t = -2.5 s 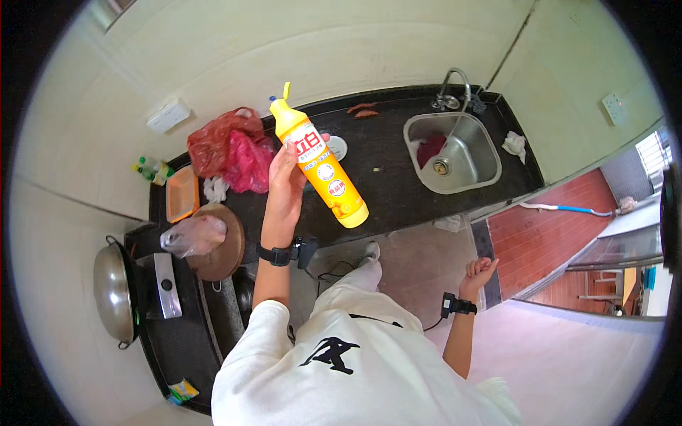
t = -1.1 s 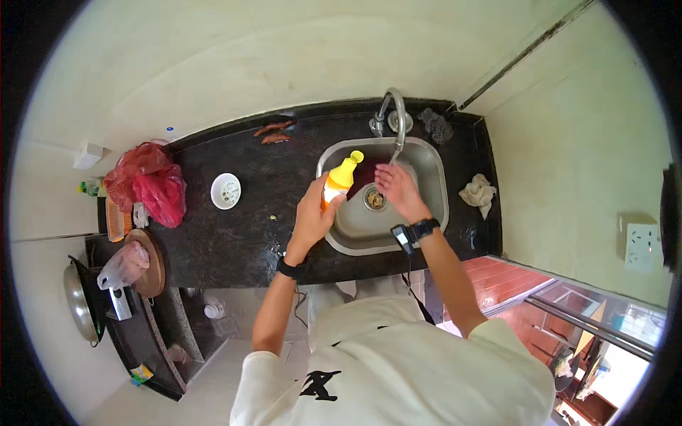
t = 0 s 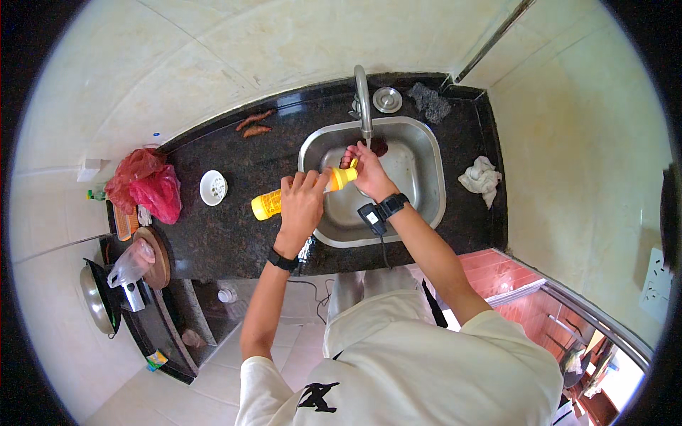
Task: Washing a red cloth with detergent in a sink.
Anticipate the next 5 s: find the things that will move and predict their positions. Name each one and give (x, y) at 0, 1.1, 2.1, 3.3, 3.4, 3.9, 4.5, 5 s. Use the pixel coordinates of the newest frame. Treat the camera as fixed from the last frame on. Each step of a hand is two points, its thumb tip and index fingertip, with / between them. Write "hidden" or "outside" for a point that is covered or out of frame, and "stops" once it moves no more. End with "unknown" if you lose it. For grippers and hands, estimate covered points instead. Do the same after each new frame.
yellow detergent bottle: (302, 192) (298, 177) (260, 180) (254, 186) stops
dark red cloth: (376, 147) (376, 147) (376, 147) (376, 147) (358, 152) (381, 181) (362, 188) (364, 179)
left hand: (319, 190)/(329, 167) (321, 180)/(330, 170) (260, 176)/(239, 176) (368, 180)/(361, 172) (366, 169)/(355, 152) (372, 188)/(374, 185) (350, 172)/(357, 167) (368, 186)/(360, 164)
right hand: (358, 142)/(350, 149) (356, 149)/(345, 156) (369, 154)/(374, 174) (424, 170)/(429, 186) (415, 168)/(421, 185) (385, 181)/(388, 172) (363, 160)/(358, 169) (375, 161)/(360, 158)

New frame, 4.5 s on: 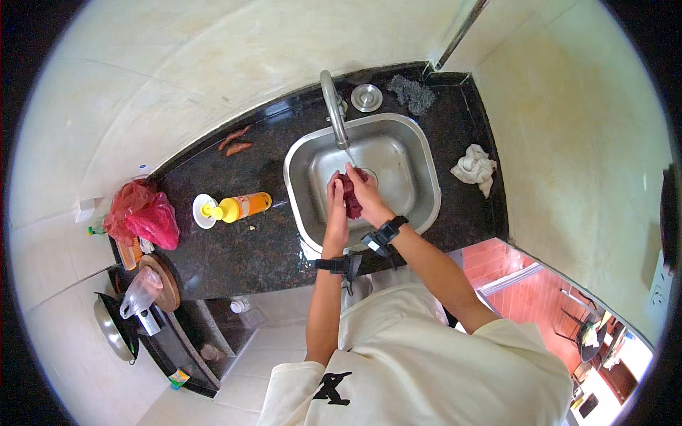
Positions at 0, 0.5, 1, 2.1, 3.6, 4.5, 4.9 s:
dark red cloth: (351, 194) (351, 185) (352, 189) (337, 181) (349, 167) (358, 171) (359, 183)
left hand: (335, 181)/(342, 174) (356, 192)/(344, 171) (355, 185)/(353, 181) (352, 176)/(351, 177) (337, 179)/(326, 164) (350, 164)/(357, 162) (356, 154)/(361, 169)
right hand: (348, 166)/(344, 175) (361, 164)/(345, 163) (352, 164)/(345, 177) (344, 163)/(335, 171) (369, 149)/(364, 147) (376, 151)/(352, 158) (370, 165)/(346, 169)

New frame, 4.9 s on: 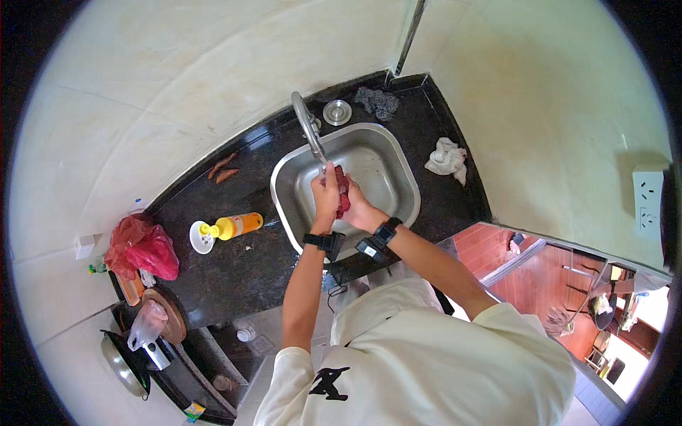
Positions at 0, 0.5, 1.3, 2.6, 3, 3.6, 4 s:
yellow detergent bottle: (237, 225) (237, 225) (237, 225) (239, 248) (267, 202) (242, 188) (248, 178)
dark red cloth: (340, 191) (337, 191) hidden (242, 224) (242, 224) (256, 223) (257, 222)
left hand: (333, 165)/(339, 178) (334, 195)/(323, 169) (303, 194)/(327, 181) (218, 264)/(224, 252) (236, 244)/(260, 220) (243, 233)/(246, 225) (274, 224)/(235, 219)
right hand: (347, 174)/(326, 181) (350, 166)/(342, 162) (317, 209)/(314, 199) (252, 247)/(256, 212) (247, 215)/(245, 197) (223, 198)/(226, 182) (228, 188)/(241, 166)

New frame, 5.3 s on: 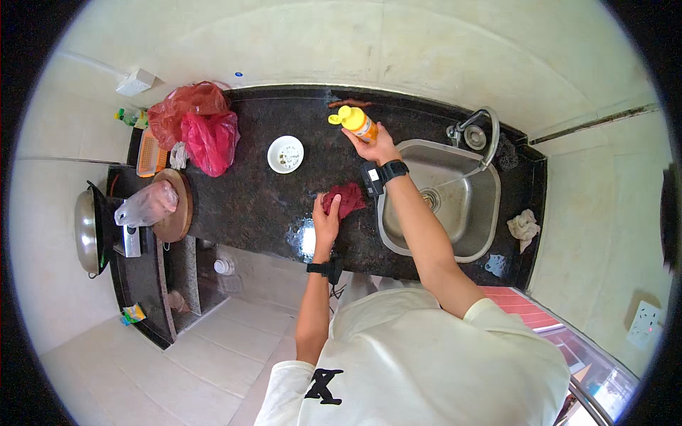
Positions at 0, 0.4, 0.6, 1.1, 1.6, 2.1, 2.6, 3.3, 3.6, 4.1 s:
yellow detergent bottle: (359, 125) (378, 129) (382, 142) (413, 168) (417, 186) (423, 198) (427, 196) (427, 189) (397, 148) (358, 139)
dark red cloth: (344, 198) (338, 185) (323, 180) (348, 188) (345, 171) (337, 179) (342, 159) (340, 186) (347, 191) (347, 191)
left hand: (339, 196)/(335, 197) (325, 190)/(318, 187) (306, 184)/(311, 180) (330, 193)/(319, 164) (353, 184)/(356, 172) (324, 174)/(320, 171) (318, 147)/(327, 138) (338, 230)/(347, 221) (336, 224)/(330, 203) (332, 221)/(317, 200)
right hand: (379, 122)/(357, 115) (379, 122)/(365, 117) (385, 127)/(375, 128) (422, 147)/(406, 151) (437, 169)/(416, 170) (435, 179)/(419, 178) (439, 176)/(421, 175) (415, 168)/(415, 164) (376, 137)/(383, 129) (345, 134)/(358, 121)

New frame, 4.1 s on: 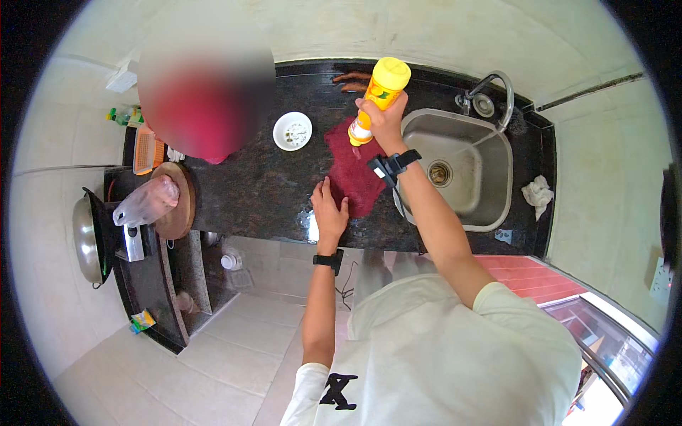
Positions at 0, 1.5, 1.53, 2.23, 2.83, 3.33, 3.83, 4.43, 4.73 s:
yellow detergent bottle: (377, 101) (433, 147) (431, 146) (387, 116) (364, 125) (384, 123) (384, 114) (376, 88) (376, 90)
dark red cloth: (356, 170) (347, 147) (345, 146) (354, 173) (343, 181) (350, 177) (361, 162) (336, 165) (337, 167)
left hand: (346, 199)/(328, 178) (369, 167)/(363, 145) (365, 164)/(360, 144) (341, 187)/(333, 174) (314, 187)/(319, 176) (328, 190)/(323, 177) (387, 194)/(372, 165) (329, 168)/(327, 165) (326, 161)/(332, 158)
right hand: (358, 102)/(370, 88) (457, 131)/(445, 133) (456, 131)/(442, 133) (406, 103)/(386, 105) (346, 117)/(352, 117) (367, 119)/(377, 114) (402, 94)/(383, 99) (384, 86)/(368, 78) (397, 95)/(364, 99)

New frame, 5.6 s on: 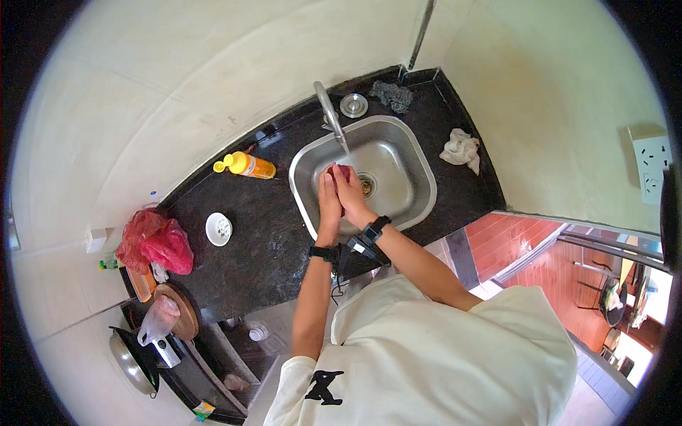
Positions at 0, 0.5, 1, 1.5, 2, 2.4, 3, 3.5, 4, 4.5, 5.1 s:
dark red cloth: (340, 175) (351, 174) (347, 172) (342, 166) (336, 164) (337, 165) (328, 172) (313, 183) (313, 185) (345, 170) (356, 159)
left hand: (330, 174)/(335, 165) (354, 163)/(359, 162) (322, 157)/(334, 160) (339, 161)/(336, 153) (327, 162)/(329, 153) (333, 165)/(328, 154) (324, 175)/(316, 164) (306, 188)/(301, 176) (306, 189)/(302, 176) (332, 166)/(327, 157) (301, 166)/(303, 162)
right hand: (336, 166)/(334, 169) (358, 161)/(346, 163) (343, 179)/(349, 159) (345, 158)/(345, 157) (347, 160)/(346, 148) (348, 159)/(348, 149) (355, 156)/(354, 149) (367, 150)/(362, 142) (391, 165)/(386, 157) (350, 163)/(343, 166) (383, 137)/(379, 146)

